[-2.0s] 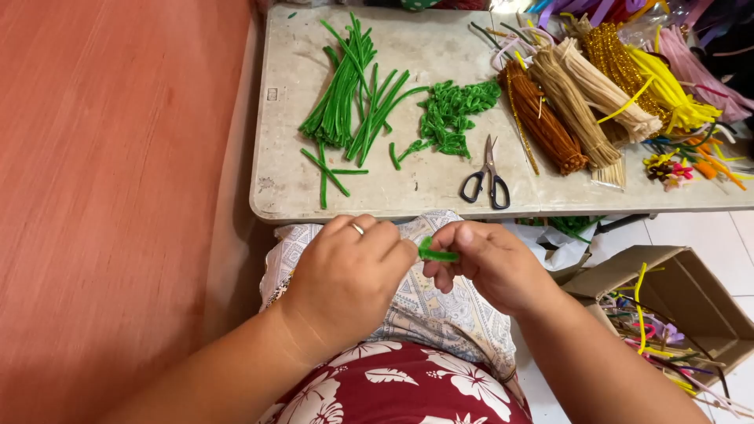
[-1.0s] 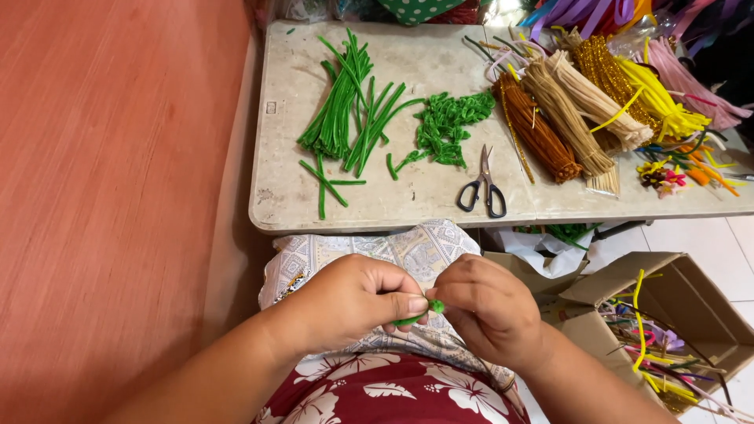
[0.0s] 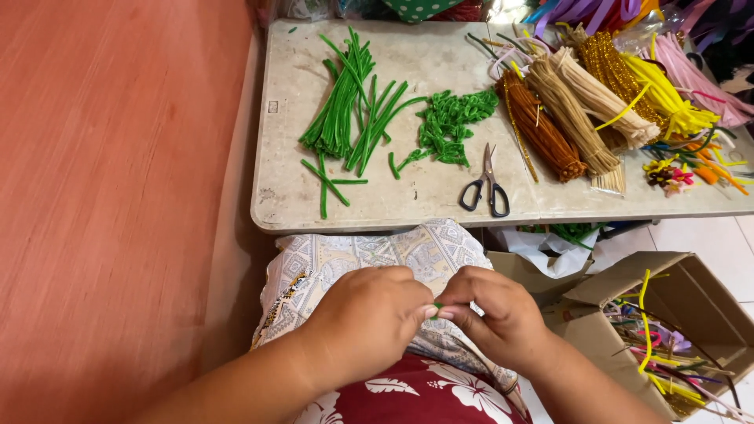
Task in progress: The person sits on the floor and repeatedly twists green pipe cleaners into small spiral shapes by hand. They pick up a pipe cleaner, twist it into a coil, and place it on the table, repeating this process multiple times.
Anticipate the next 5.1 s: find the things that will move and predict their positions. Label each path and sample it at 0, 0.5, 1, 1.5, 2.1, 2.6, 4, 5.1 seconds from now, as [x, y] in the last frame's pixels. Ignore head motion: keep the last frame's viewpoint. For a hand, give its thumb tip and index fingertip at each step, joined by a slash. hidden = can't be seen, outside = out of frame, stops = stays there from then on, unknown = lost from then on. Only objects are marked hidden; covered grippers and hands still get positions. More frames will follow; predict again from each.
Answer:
green pipe cleaner twisted into a leaf: [436, 310] [431, 292] [430, 286] [431, 276] [417, 283] [399, 306] hidden [415, 263]
left hand: [426, 312]/[410, 321] [415, 295]/[409, 304] [402, 300]/[406, 305] [416, 282]/[395, 297] [407, 289]/[393, 293] [414, 299]/[409, 311] [421, 319]/[414, 316] [414, 269]/[428, 258]
right hand: [440, 310]/[441, 308] [424, 303]/[425, 286] [433, 291]/[435, 290] [471, 280]/[441, 247] [422, 289]/[424, 293] [419, 300]/[422, 287] [433, 305]/[438, 313] [435, 281]/[435, 301]

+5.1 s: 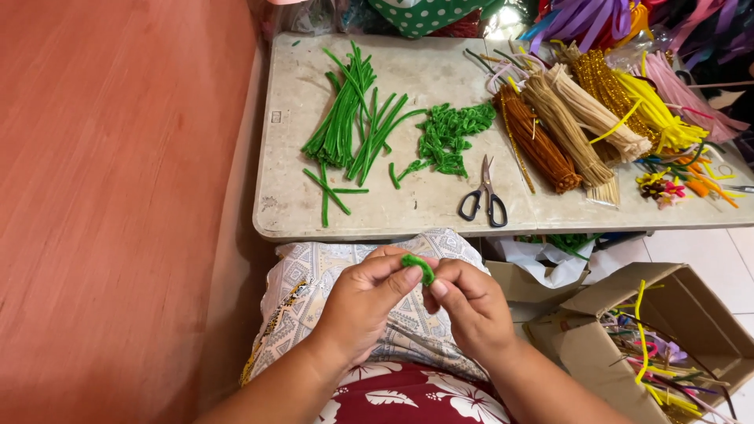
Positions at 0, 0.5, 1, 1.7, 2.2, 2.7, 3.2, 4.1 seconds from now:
green pipe cleaner twisted into a leaf: [418, 266] [413, 257] [413, 256] [409, 272] [420, 259] [410, 269] [402, 264] [405, 247]
left hand: [417, 272]/[430, 262] [404, 257]/[419, 246] [395, 241]/[418, 247] [409, 260]/[420, 264] [415, 258]/[435, 256] [406, 255]/[423, 259] [399, 247]/[418, 249] [403, 245]/[415, 245]
right hand: [437, 284]/[437, 303] [424, 273]/[421, 286] [424, 275]/[422, 288] [411, 292]/[408, 298] [420, 283]/[411, 285] [409, 286]/[401, 292] [414, 287]/[398, 275] [408, 271]/[402, 271]

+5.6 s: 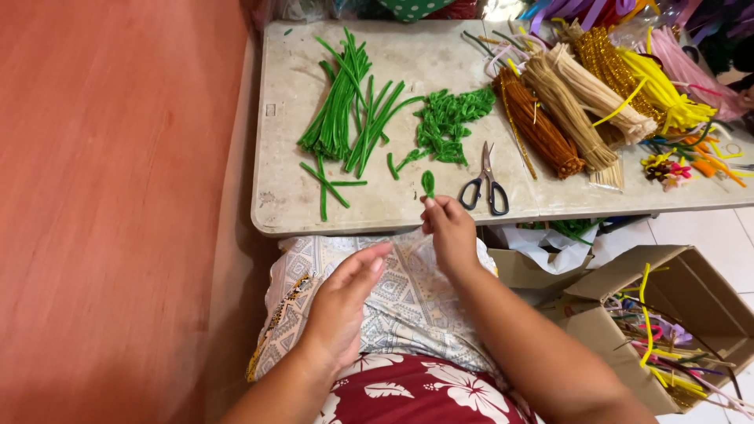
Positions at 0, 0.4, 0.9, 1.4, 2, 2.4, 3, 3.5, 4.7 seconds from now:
long green pipe cleaner: [325, 184] [325, 184] [325, 184] [348, 184] [346, 192] [354, 198] [375, 201] [380, 256] [381, 282]
short green pipe cleaner: [346, 183] [346, 183] [346, 183] [355, 184] [358, 188] [359, 200] [375, 214] [376, 263] [407, 295]
left hand: [381, 264]/[390, 248] [336, 273]/[349, 265] [349, 284]/[361, 281] [347, 290]/[358, 289] [340, 293]/[353, 291] [336, 292]/[348, 290] [367, 246]/[369, 227] [388, 274]/[385, 270] [387, 280]/[393, 285]
right hand: [430, 202]/[423, 211] [438, 153]/[478, 145] [328, 220]/[328, 189] [375, 207]/[364, 200] [382, 199]/[381, 196] [370, 203]/[380, 200] [388, 232]/[390, 228] [386, 296]/[387, 287] [407, 296]/[408, 284]

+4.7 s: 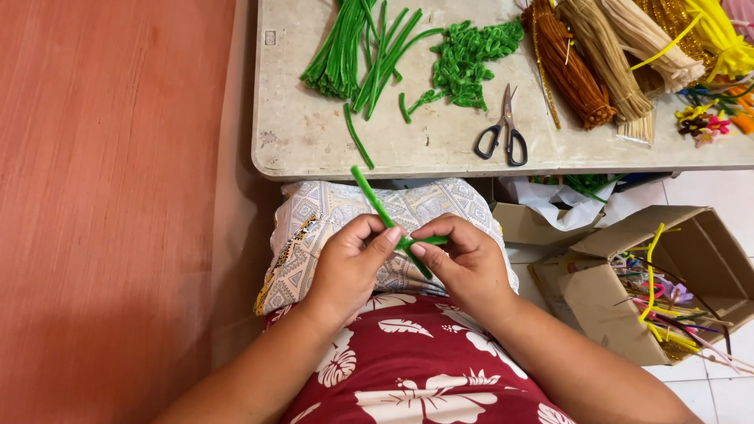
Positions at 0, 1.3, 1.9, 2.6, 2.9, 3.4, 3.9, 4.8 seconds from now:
long green pipe cleaner: [392, 226] [420, 231] [427, 240] [418, 227] [413, 223] [423, 238] [424, 238] [416, 223]
short green pipe cleaner: [422, 241] [404, 231] [408, 241] [406, 228] [399, 220] [403, 232] [402, 234] [400, 219]
left hand: [395, 228]/[401, 233] [416, 245]/[417, 233] [417, 254]/[419, 239] [410, 237]/[407, 227] [408, 235]/[405, 227] [415, 249]/[412, 243] [418, 248]/[412, 243] [412, 236]/[410, 221]
right hand: [415, 245]/[417, 233] [425, 249]/[423, 243] [430, 242]/[434, 239] [427, 243]/[425, 230] [425, 239]/[423, 233] [427, 240]/[430, 239] [430, 242]/[432, 239] [434, 237]/[433, 238]

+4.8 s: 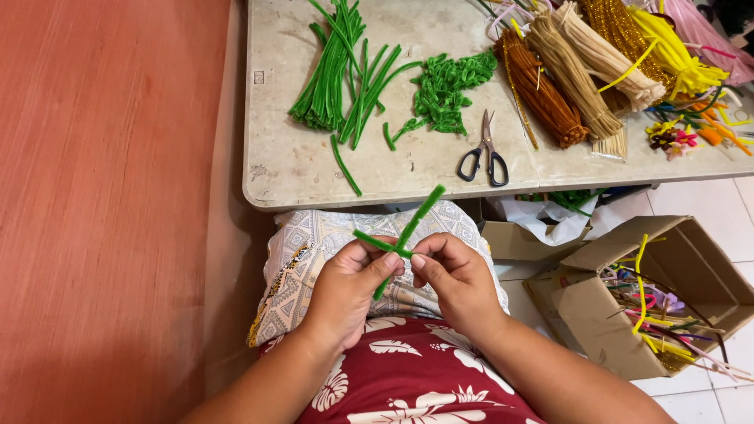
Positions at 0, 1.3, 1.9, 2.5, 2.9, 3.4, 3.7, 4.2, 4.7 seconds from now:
left hand: [396, 260]/[394, 246] [399, 263]/[401, 255] [393, 251]/[392, 246] [392, 251]/[394, 244] [392, 253]/[397, 244] [403, 259]/[401, 245] [393, 253]/[394, 249] stops
right hand: [417, 260]/[417, 260] [405, 252]/[415, 254] [411, 250]/[411, 245] [416, 245]/[412, 238] [413, 245]/[408, 243] [407, 243]/[414, 251] [419, 234]/[415, 252] [410, 251]/[400, 244] [421, 238]/[403, 230]

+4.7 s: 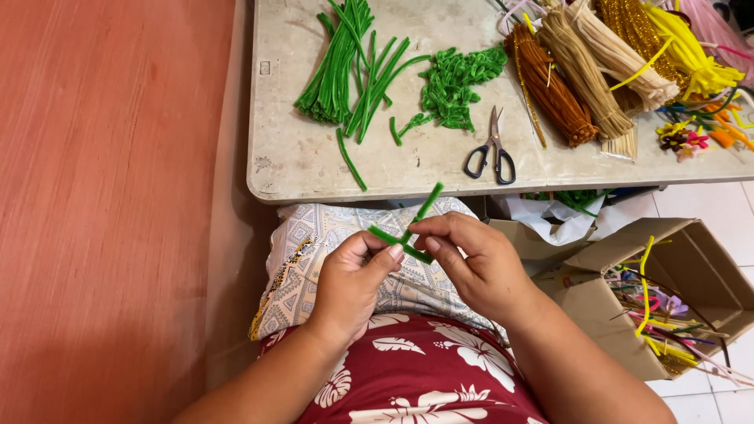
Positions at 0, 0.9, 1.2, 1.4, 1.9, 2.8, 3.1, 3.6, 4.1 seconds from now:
long green pipe cleaner: [404, 240] [416, 241] [415, 243] [414, 239] [403, 233] [410, 251] [399, 258] stops
short green pipe cleaner: [401, 244] [404, 250] [416, 266] [413, 264] [410, 247] [410, 257] [412, 260] [416, 265] hidden
left hand: [398, 246]/[397, 249] [393, 252]/[401, 241] [399, 250]/[402, 244] [395, 246]/[401, 238] [382, 237]/[390, 232] [395, 263]/[401, 238] [406, 261]/[404, 256] [401, 254]/[397, 252] [408, 256]/[403, 249]
right hand: [429, 236]/[411, 228] [425, 250]/[400, 243] [421, 250]/[406, 254] [416, 258]/[405, 252] [430, 245]/[423, 231] [421, 265]/[422, 259] [416, 270]/[418, 263] [444, 223]/[411, 243] [412, 261]/[405, 255]

